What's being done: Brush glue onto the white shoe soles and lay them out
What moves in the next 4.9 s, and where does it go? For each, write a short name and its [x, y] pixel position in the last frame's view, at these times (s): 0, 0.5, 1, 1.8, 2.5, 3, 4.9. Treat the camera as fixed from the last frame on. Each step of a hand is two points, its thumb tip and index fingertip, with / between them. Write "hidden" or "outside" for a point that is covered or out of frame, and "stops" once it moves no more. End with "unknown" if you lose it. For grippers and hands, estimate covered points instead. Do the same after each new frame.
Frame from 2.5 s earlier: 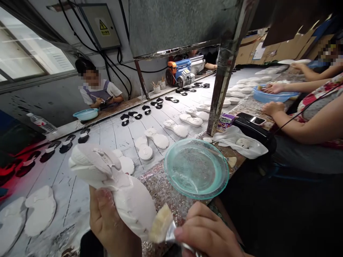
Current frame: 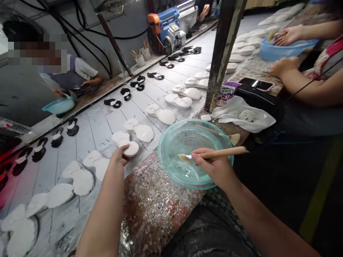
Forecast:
wooden-handled glue brush: [211, 154] [185, 159] [204, 173] [206, 213] outside outside [185, 156]
white shoe sole: [125, 143] [115, 185] [143, 180] [138, 192] [119, 198] [101, 204] [127, 212]
left hand: [127, 142]/[127, 142] [104, 187]/[121, 173] [131, 180]/[146, 169] [122, 189]/[139, 176] unknown
right hand: [193, 154]/[191, 156] [181, 165]/[187, 170] [187, 176]/[185, 180] [187, 211]/[180, 211] outside outside [180, 161]/[185, 165]

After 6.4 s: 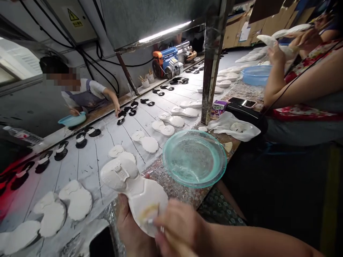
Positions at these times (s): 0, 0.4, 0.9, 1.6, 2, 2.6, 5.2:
wooden-handled glue brush: [167, 236] [154, 255] [184, 219] [163, 256] [165, 251] outside [213, 225]
white shoe sole: [134, 191] [129, 199] [134, 204] [134, 195] [128, 198] [125, 205] [140, 201]
left hand: [124, 196]/[140, 181] [117, 194]/[134, 179] [122, 200]/[138, 183] [122, 193]/[138, 180] [117, 189]/[132, 176] [120, 187]/[137, 173] [129, 190]/[129, 176]
right hand: [162, 241]/[155, 234] outside [164, 213]/[167, 219] [158, 254]/[151, 249] [169, 253]/[155, 246] outside [192, 235]/[184, 239]

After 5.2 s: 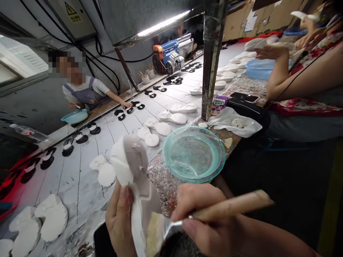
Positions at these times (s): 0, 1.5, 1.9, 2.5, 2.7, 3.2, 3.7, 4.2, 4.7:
wooden-handled glue brush: [206, 216] [140, 252] [158, 228] [182, 217] [185, 211] [200, 150] [190, 152] [189, 150] [185, 152]
white shoe sole: [137, 193] hidden hidden [84, 216] [41, 205] [74, 203] stops
white shoe sole: [148, 136] [148, 136] [148, 136] [148, 136] [148, 136] [139, 140] [145, 148] [152, 159] [162, 174]
right hand: [185, 224]/[177, 228] outside [171, 240]/[161, 234] [185, 212]/[174, 218] [187, 208]/[177, 212] [189, 148]/[186, 151] [183, 155]/[185, 159] [183, 156]/[185, 159] [181, 160]/[183, 163]

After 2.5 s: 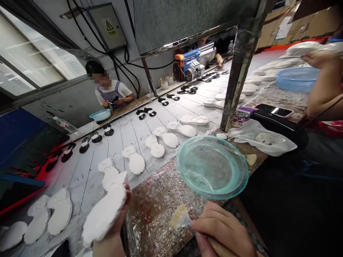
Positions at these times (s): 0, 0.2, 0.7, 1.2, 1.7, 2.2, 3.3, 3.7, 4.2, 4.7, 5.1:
wooden-handled glue brush: [199, 231] [203, 226] [218, 162] [206, 162] [205, 160] [201, 162] [222, 206] [231, 210] [222, 252] outside [224, 229]
white shoe sole: [107, 207] [71, 188] [109, 196] stops
white shoe sole: [155, 146] [155, 146] [160, 144] [166, 152] [175, 164] [188, 182] [176, 184] [174, 184] [166, 183] [158, 183] [166, 181]
left hand: [102, 192]/[111, 179] [80, 202]/[85, 183] [146, 145]/[144, 145] unknown
right hand: [202, 226]/[192, 231] [205, 223]/[195, 225] [207, 158]/[203, 160] [199, 164]/[200, 168] [199, 165]/[200, 168] [197, 169]/[198, 173] [203, 206]/[195, 204] [206, 211]/[199, 211] [178, 233]/[176, 225] [195, 256]/[180, 252] [199, 223]/[192, 224]

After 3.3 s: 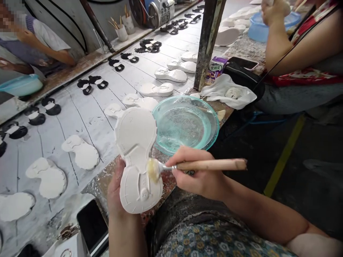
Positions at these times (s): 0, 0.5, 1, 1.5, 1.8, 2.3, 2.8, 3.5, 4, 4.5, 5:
wooden-handled glue brush: [196, 166] [204, 167] [196, 213] [177, 234] [198, 188] [200, 183] [179, 125] [173, 134] [183, 124] [185, 121] [183, 126]
white shoe sole: [138, 158] [126, 160] [112, 164] [99, 166] [111, 160] [129, 153] [128, 157] [128, 161] [123, 164] stops
left hand: [121, 159]/[134, 152] [101, 164]/[123, 150] unknown
right hand: [176, 171]/[167, 172] [180, 176]/[172, 178] [144, 216]/[142, 205] [168, 229]/[153, 224] [171, 191]/[164, 195] [169, 181]/[163, 188] [171, 129]/[176, 134] [168, 137]/[176, 142] [172, 129]/[177, 136] [172, 125]/[179, 135] [172, 128]/[179, 140]

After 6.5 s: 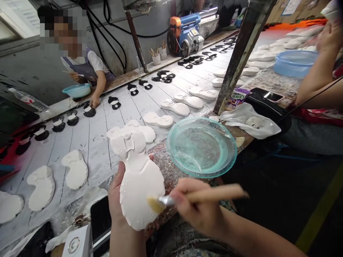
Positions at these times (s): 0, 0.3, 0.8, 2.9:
wooden-handled glue brush: [196, 197] [208, 201] [232, 200] [233, 203]
white shoe sole: [137, 176] [144, 185] [156, 185] [150, 195]
left hand: [124, 162]/[148, 157] [130, 168]/[150, 164] [143, 168]/[154, 157] [144, 166]/[166, 168]
right hand: [179, 196]/[178, 208] [187, 194]/[186, 202] [190, 182]/[184, 184] [224, 202]/[210, 200]

